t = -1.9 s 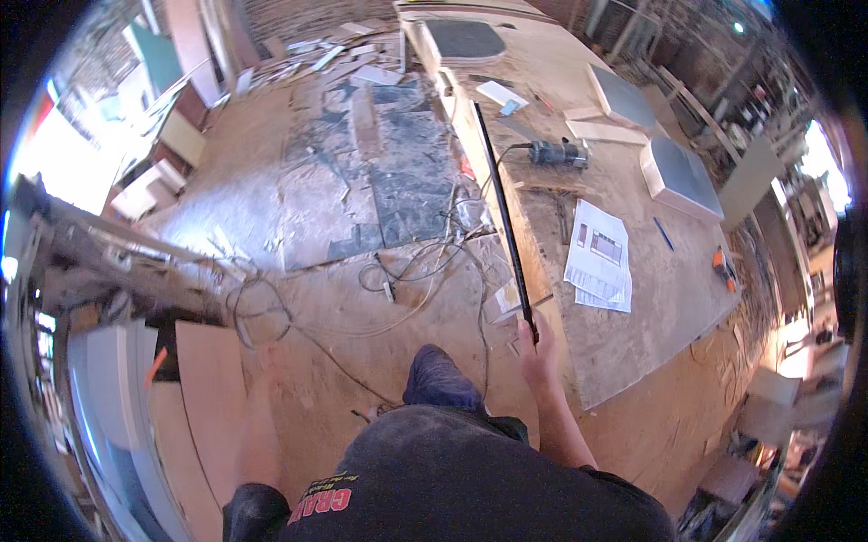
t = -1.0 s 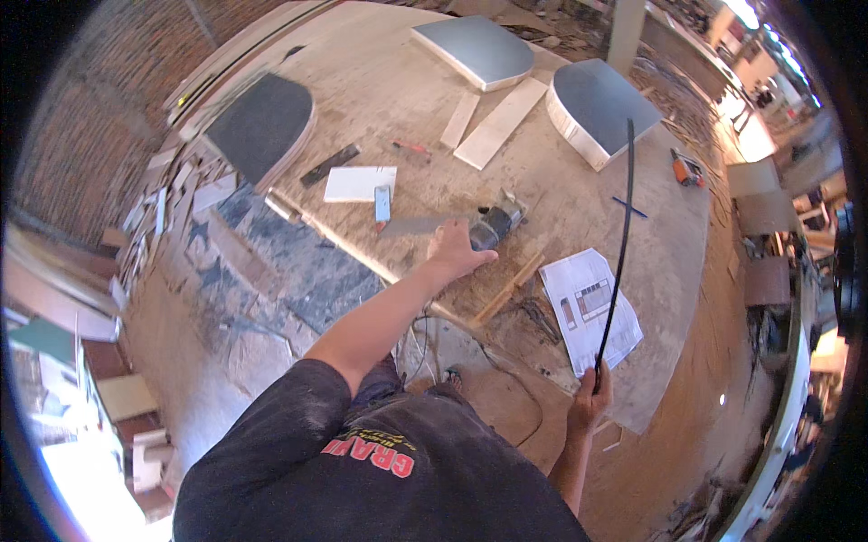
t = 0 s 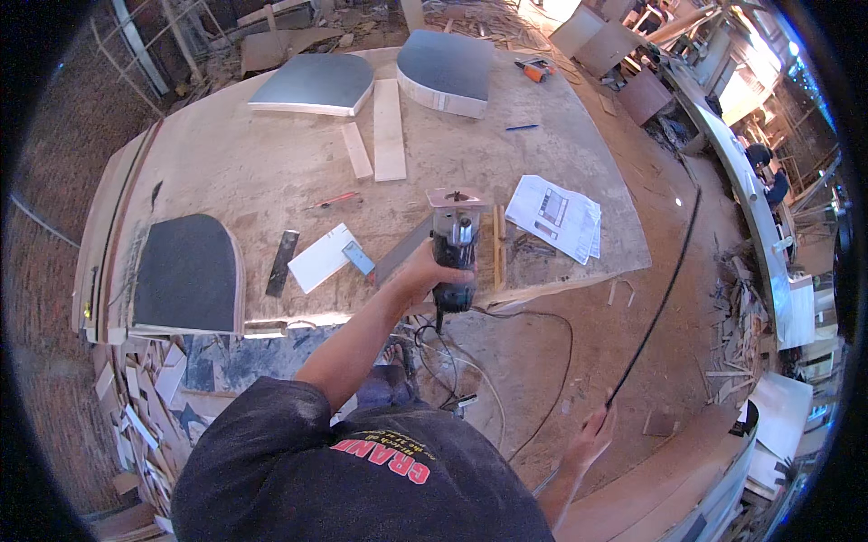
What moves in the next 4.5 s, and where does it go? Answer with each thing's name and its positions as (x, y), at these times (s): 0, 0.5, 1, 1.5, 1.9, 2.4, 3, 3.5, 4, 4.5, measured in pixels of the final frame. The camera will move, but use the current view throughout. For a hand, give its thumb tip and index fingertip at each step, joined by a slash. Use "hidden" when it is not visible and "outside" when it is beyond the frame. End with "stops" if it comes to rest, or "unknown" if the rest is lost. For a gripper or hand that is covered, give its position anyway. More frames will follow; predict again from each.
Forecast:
long black trim strip: (613, 398) (603, 311) (512, 217) (441, 172) (406, 150) (404, 238) (380, 223) (314, 261) (196, 275) (196, 275)
corded trim router: (454, 251) (473, 349) (426, 302) (391, 259) (362, 233) (264, 232) (259, 254) (212, 357) (158, 342) (150, 287)
left hand: (471, 277)/(472, 252) (485, 406)/(496, 339) (415, 365)/(465, 309) (374, 313)/(440, 261) (345, 273)/(406, 241) (261, 231)/(291, 225) (246, 258)/(288, 245) (206, 370)/(235, 337) (163, 354)/(169, 322) (150, 312)/(156, 272)
right hand: (604, 408)/(608, 394) (620, 328)/(609, 284) (528, 233)/(504, 197) (466, 182)/(442, 155) (432, 154)/(417, 137) (422, 254)/(419, 230) (400, 231)/(389, 210) (336, 264)/(332, 251) (220, 373)/(219, 339) (162, 336)/(166, 293)

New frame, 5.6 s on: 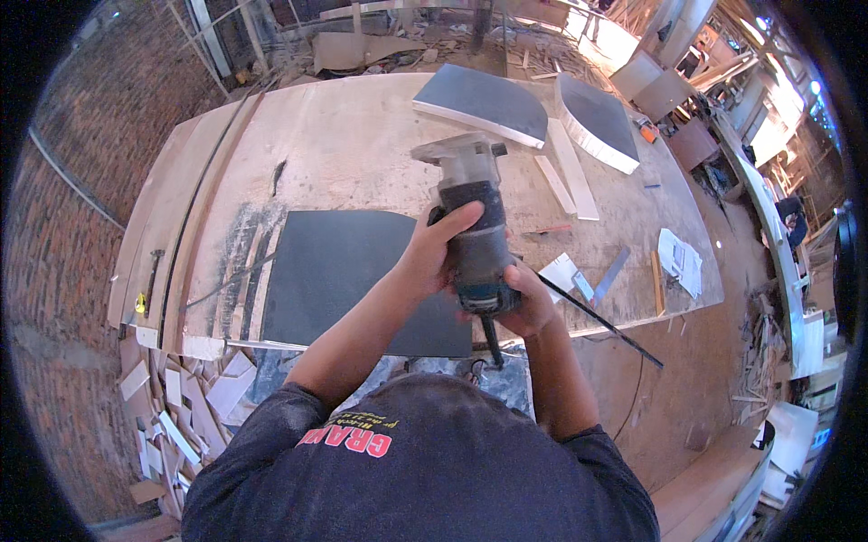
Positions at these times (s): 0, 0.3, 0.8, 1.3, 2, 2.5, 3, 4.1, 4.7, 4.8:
corded trim router: (475, 224) (494, 214) (517, 205) (452, 203) (474, 218) (496, 206) (494, 232) (474, 240) (486, 232) (486, 226)
left hand: (476, 204)/(494, 201) (467, 193)/(485, 186) (464, 187)/(496, 179) (436, 206)/(475, 174) (486, 226)/(497, 206) (528, 219)/(506, 193) (476, 190)/(521, 197) (478, 207)/(488, 189) (486, 210)/(501, 196) (494, 236)/(498, 213)
right hand: (519, 268)/(463, 252) (529, 258)/(474, 244) (543, 258)/(494, 236) (453, 280)/(492, 212) (462, 296)/(471, 245) (485, 290)/(489, 239) (534, 296)/(477, 264) (457, 304)/(484, 260) (460, 299)/(486, 255) (460, 289)/(492, 248)

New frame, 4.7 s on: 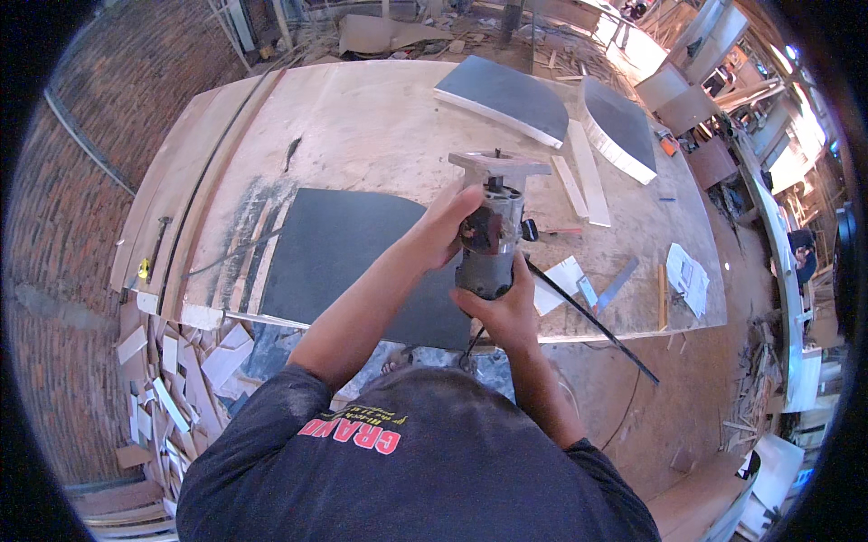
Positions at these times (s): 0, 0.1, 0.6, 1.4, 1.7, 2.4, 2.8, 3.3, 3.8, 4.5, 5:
long black trim strip: (559, 289) (559, 289) (557, 290) (522, 184) (498, 163) (543, 146) (543, 247) (533, 277) stops
corded trim router: (491, 226) (492, 221) (442, 256) (473, 251) (460, 245) (417, 238) (406, 236) (446, 234) (436, 255) (430, 256) (427, 251)
left hand: (492, 204)/(509, 191) (498, 231)/(505, 209) (461, 273)/(461, 256) (491, 292)/(492, 253) (482, 292)/(484, 239) (440, 271)/(451, 225) (371, 196)/(429, 209) (437, 205)/(453, 201) (420, 232)/(444, 199) (419, 230)/(433, 194) (419, 226)/(431, 196)
right hand: (459, 292)/(489, 250) (460, 282)/(496, 244) (554, 299)/(563, 287) (536, 189)/(508, 166) (532, 166)/(490, 147) (550, 161)/(545, 151) (543, 257)/(552, 238) (448, 292)/(477, 240) (438, 319)/(460, 269) (435, 330)/(443, 269) (426, 315)/(448, 265)

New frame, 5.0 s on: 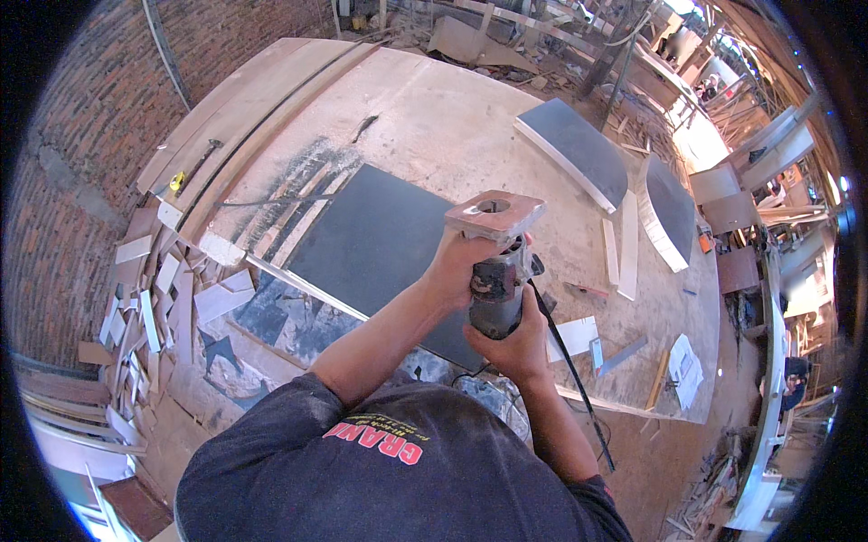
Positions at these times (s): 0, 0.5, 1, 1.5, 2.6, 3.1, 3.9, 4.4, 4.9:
long black trim strip: (551, 322) (551, 322) (551, 322) (566, 322) (574, 218) (576, 211) (581, 214) (590, 222) (588, 225)
corded trim router: (496, 268) (498, 263) (472, 265) (476, 274) (507, 284) (511, 280) (516, 275) (520, 275) (523, 280)
left hand: (505, 243)/(519, 221) (496, 223)/(518, 216) (493, 283)/(490, 266) (490, 300)/(493, 273) (505, 315)/(530, 282) (514, 313)/(537, 276) (527, 318)/(535, 282) (526, 322)/(538, 271) (533, 330)/(546, 277)
right hand: (471, 326)/(505, 288) (470, 320)/(507, 278) (539, 309)/(556, 282) (560, 323)/(566, 311) (597, 228)/(560, 198) (593, 226)/(560, 192) (593, 229)/(567, 194) (602, 231)/(577, 200) (607, 240)/(583, 207)

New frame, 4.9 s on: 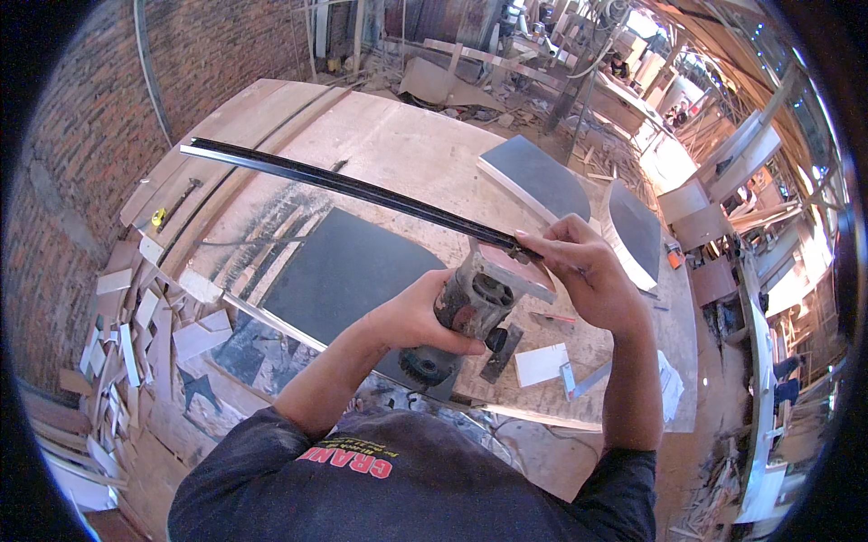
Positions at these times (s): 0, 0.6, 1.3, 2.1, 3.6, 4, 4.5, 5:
long black trim strip: (523, 251) (542, 232) (543, 318) (549, 344) (549, 344) (549, 344) (541, 356) (559, 318)
corded trim router: (471, 306) (468, 288) (450, 270) (463, 281) (468, 296) (469, 287) (418, 278) (431, 298)
left hand: (482, 351)/(494, 303) (478, 333)/(484, 289) (431, 226)/(471, 253) (460, 251)/(479, 257) (454, 263)/(484, 263) (444, 247)/(483, 251) (380, 227)/(429, 247) (397, 239)/(458, 268)
right hand: (549, 264)/(522, 235) (556, 251)/(540, 227) (532, 321)/(542, 299) (460, 342)/(496, 300) (456, 354)/(494, 300) (457, 351)/(494, 291) (536, 358)/(546, 354) (558, 323)/(561, 313)

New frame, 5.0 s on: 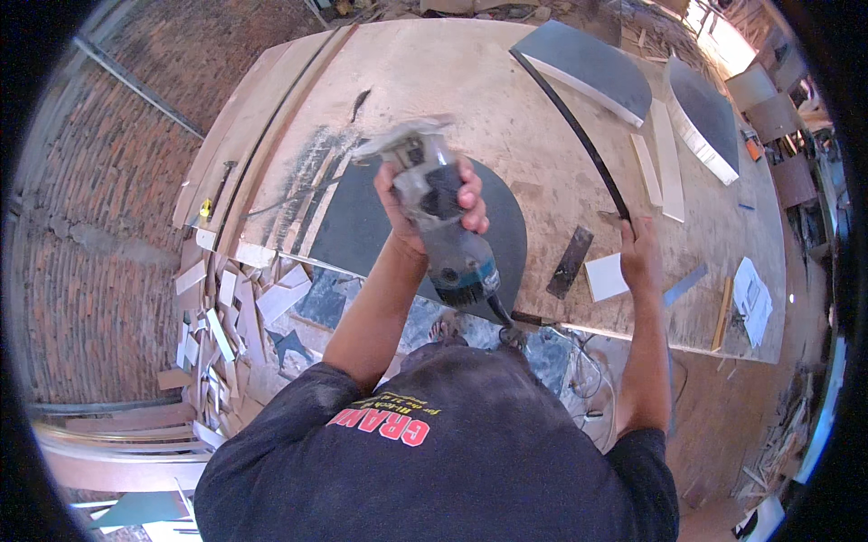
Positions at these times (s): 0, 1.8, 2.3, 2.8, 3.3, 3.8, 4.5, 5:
long black trim strip: (625, 217) (597, 192) (540, 133) (515, 123) (603, 175) (611, 234) stops
corded trim router: (438, 214) (471, 225) (487, 230) (471, 228) (438, 219) (443, 205) (452, 216) (428, 216)
left hand: (382, 158)/(464, 172) (448, 186)/(498, 179) (475, 191)/(522, 181) (458, 177)/(508, 171) (402, 162)/(452, 160) (402, 163)/(438, 156) (422, 202)/(461, 170) (393, 190)/(437, 168)
right hand: (625, 223)/(628, 210) (595, 199)/(595, 175) (564, 136)/(528, 119) (542, 124)/(510, 114) (600, 176)/(596, 162) (493, 280)/(507, 198) (461, 294)/(479, 230) (528, 234)/(541, 188)

